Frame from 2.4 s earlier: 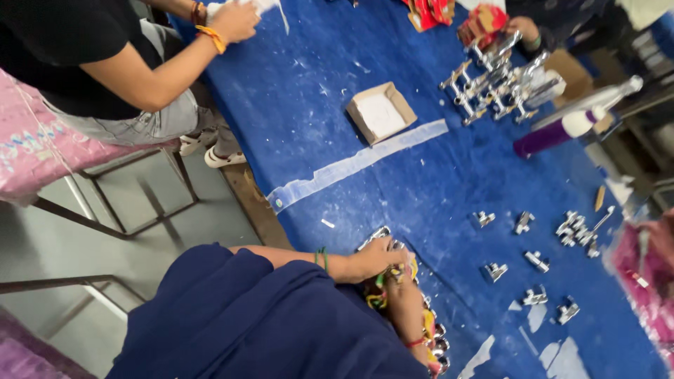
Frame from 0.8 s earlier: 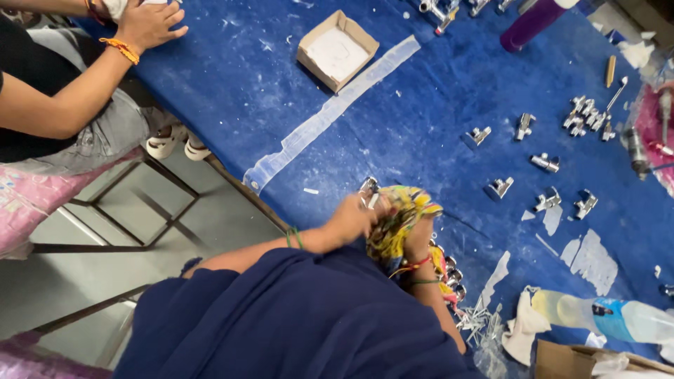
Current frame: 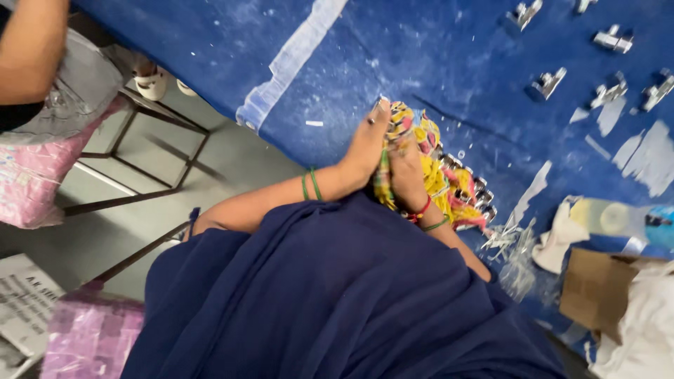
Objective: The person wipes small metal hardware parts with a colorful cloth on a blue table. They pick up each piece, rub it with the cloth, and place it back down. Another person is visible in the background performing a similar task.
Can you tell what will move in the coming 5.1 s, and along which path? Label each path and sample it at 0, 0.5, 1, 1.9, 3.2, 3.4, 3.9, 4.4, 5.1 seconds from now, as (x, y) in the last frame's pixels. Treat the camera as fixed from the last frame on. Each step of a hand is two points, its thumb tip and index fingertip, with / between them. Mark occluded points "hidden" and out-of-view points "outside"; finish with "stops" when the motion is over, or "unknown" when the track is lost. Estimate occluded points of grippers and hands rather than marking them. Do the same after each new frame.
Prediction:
yellow patterned cloth: (419, 163) (440, 161) (442, 161) (502, 150) (466, 167) (460, 166) (460, 168) (481, 181) (475, 142)
chrome angle valve: (388, 137) (387, 131) (371, 114) (309, 58) stops
chrome angle valve: (380, 156) (380, 156) (380, 156) (408, 96) (484, 151) (484, 174) (472, 161) (458, 166) (451, 197)
left hand: (388, 115)/(400, 115) (362, 98)/(405, 100) (347, 89)/(385, 99) (387, 120)/(392, 104) (455, 160)/(470, 142) (461, 172)/(480, 167) (457, 178)/(457, 160) (446, 189)/(454, 168) (442, 206)/(460, 195)
right hand: (402, 145)/(395, 124) (389, 147)/(382, 134) (395, 143)/(386, 143) (522, 143)/(523, 121) (457, 179)/(453, 168) (464, 190)/(454, 190) (441, 190)/(450, 175) (505, 192)/(516, 193) (475, 166)/(480, 150)

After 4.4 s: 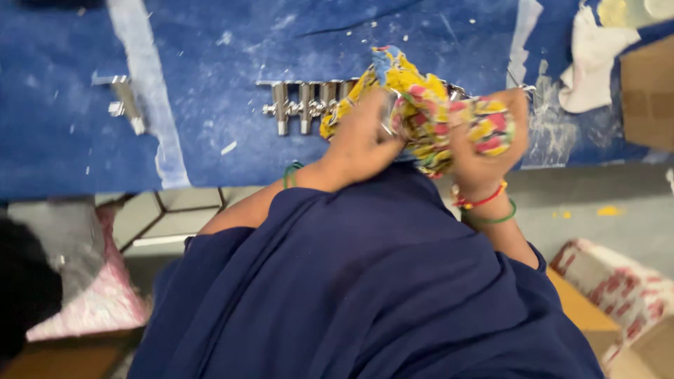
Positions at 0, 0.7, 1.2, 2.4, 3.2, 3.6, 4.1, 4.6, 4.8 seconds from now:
yellow patterned cloth: (427, 114) (389, 82) (417, 114) (406, 110) (447, 105) (418, 114) (400, 133) (447, 114) (461, 85)
chrome angle valve: (391, 114) (407, 143) hidden (376, 119) (405, 78) (289, 97) (135, 131) (178, 146) (178, 146)
chrome angle valve: (281, 106) (281, 106) (281, 106) (281, 106) (281, 106) (281, 106) (281, 106) (281, 106) (290, 129)
left hand: (396, 137)/(393, 108) (404, 153)/(418, 130) (425, 157)/(430, 129) (352, 109)/(376, 96) (396, 96)/(402, 78) (302, 101)/(286, 89) (167, 113)/(139, 108) (297, 118)/(296, 98) (290, 114)/(284, 104)
right hand: (460, 113)/(474, 107) (405, 112)/(401, 89) (397, 185)/(377, 166) (388, 116)/(377, 106) (418, 85)/(406, 122) (435, 95)/(432, 113) (432, 91)/(417, 87) (506, 104)/(465, 78) (498, 106)/(463, 84)

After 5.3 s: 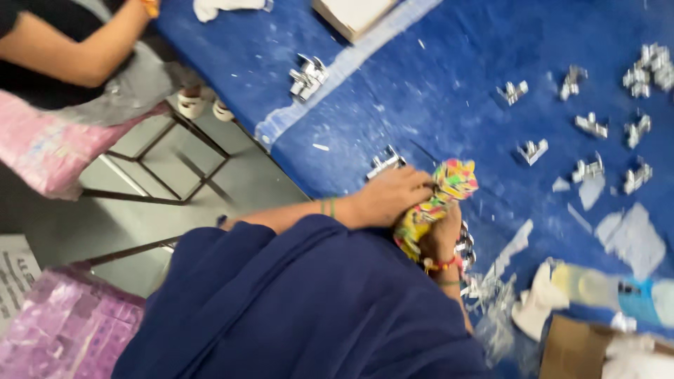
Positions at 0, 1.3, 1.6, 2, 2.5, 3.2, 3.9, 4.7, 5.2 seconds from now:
yellow patterned cloth: (434, 205) (437, 229) (437, 227) (459, 208) (425, 188) (417, 184) (415, 196) (412, 205) (403, 208)
chrome angle valve: hidden (446, 194) (448, 186) hidden hidden hidden (413, 227) (335, 99) (319, 77)
left hand: (413, 205)/(427, 197) (442, 169)/(448, 197) (455, 193)/(453, 203) (429, 244)/(428, 235) (419, 230)/(415, 226) (408, 233)/(408, 223) (413, 246)/(406, 232) (338, 112)/(336, 98) (302, 86)/(278, 62)
right hand: (444, 200)/(433, 188) (438, 219)/(443, 203) (437, 222)/(438, 207) (470, 215)/(475, 202) (439, 196)/(428, 191) (419, 191)/(414, 182) (430, 182)/(423, 178) (424, 184)/(419, 180) (412, 187)/(406, 183)

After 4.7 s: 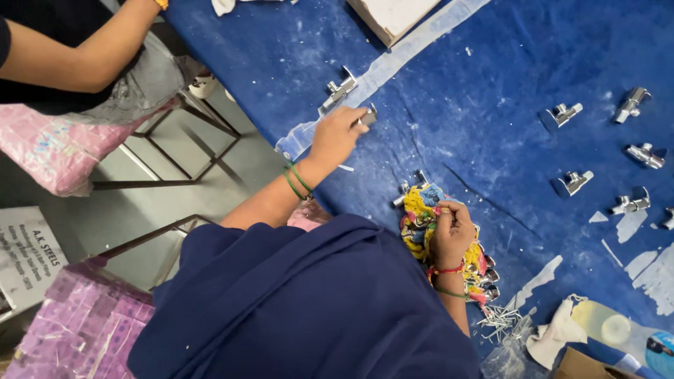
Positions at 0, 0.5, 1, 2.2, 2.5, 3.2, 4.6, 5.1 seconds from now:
yellow patterned cloth: (432, 226) (422, 229) (438, 231) (467, 244) (467, 244) (434, 222) (445, 226) (445, 226)
chrome angle valve: (364, 119) (350, 92) stops
left hand: (365, 127)/(364, 112) (331, 101)/(308, 75) (285, 79)/(234, 43) (389, 206)/(398, 173) (394, 206)/(398, 173) (272, 89)/(184, 34) (319, 104)/(271, 71) (333, 104)/(292, 62)
right hand: (447, 208)/(442, 203) (435, 210)/(429, 205) (423, 209)/(424, 203) (558, 333)/(580, 317) (456, 288)/(464, 272) (455, 238)/(454, 236) (422, 253)/(438, 224) (419, 245)/(431, 226)

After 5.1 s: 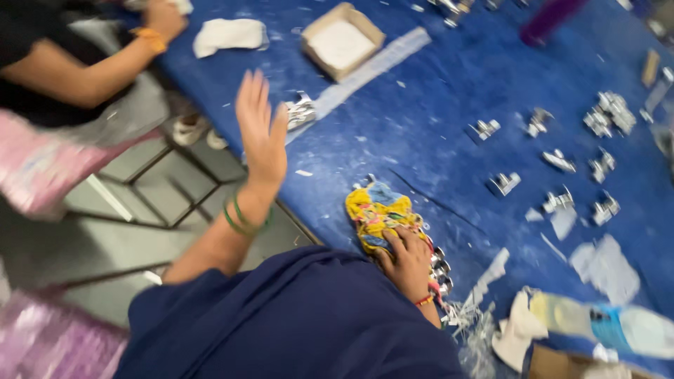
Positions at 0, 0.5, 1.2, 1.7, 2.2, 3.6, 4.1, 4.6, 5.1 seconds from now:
yellow patterned cloth: (383, 216) (374, 201) (416, 244) (406, 223) (404, 217) (404, 197) (411, 213) (399, 231) (425, 217)
chrome angle valve: (361, 173) (361, 173) (361, 173) (361, 173) (351, 175) (390, 186) (390, 178) (401, 203) (382, 204)
left hand: (279, 111)/(244, 79) (163, 12)/outside (361, 191)/(368, 178) (349, 191)/(357, 170) (338, 184)/(348, 177) (385, 185)/(402, 187) (376, 184)/(403, 190) (396, 199)/(401, 224) (375, 226)/(381, 220)
right hand: (377, 253)/(386, 233) (376, 236)/(379, 223) (477, 300)/(468, 295) (456, 263)/(446, 263) (471, 234)/(462, 232) (396, 201)/(400, 194) (388, 213)/(384, 212) (389, 215)/(385, 204) (413, 223)/(417, 224)

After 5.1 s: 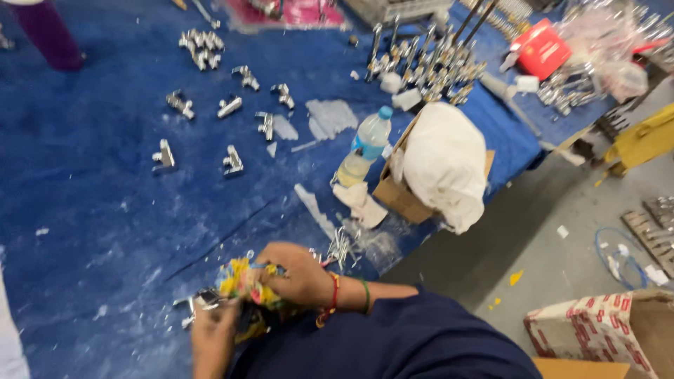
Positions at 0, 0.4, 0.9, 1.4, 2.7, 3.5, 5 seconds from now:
yellow patterned cloth: (253, 290) (253, 273) (245, 280) (243, 281) (264, 283) (271, 267) (266, 252)
chrome angle valve: (216, 303) (227, 317) (242, 337) (251, 323) hidden hidden (240, 281)
left hand: (237, 302)/(232, 292) (278, 306)/(271, 298) (267, 320)/(256, 306) (271, 321)/(251, 301) (222, 269)/(244, 257) (200, 295)/(223, 260) (254, 277)/(255, 272)
right hand: (252, 283)/(253, 275) (229, 306)/(224, 303) (230, 343)/(224, 336) (221, 323)/(216, 317) (232, 284)/(226, 266) (245, 276)/(231, 268) (244, 244)/(237, 232)

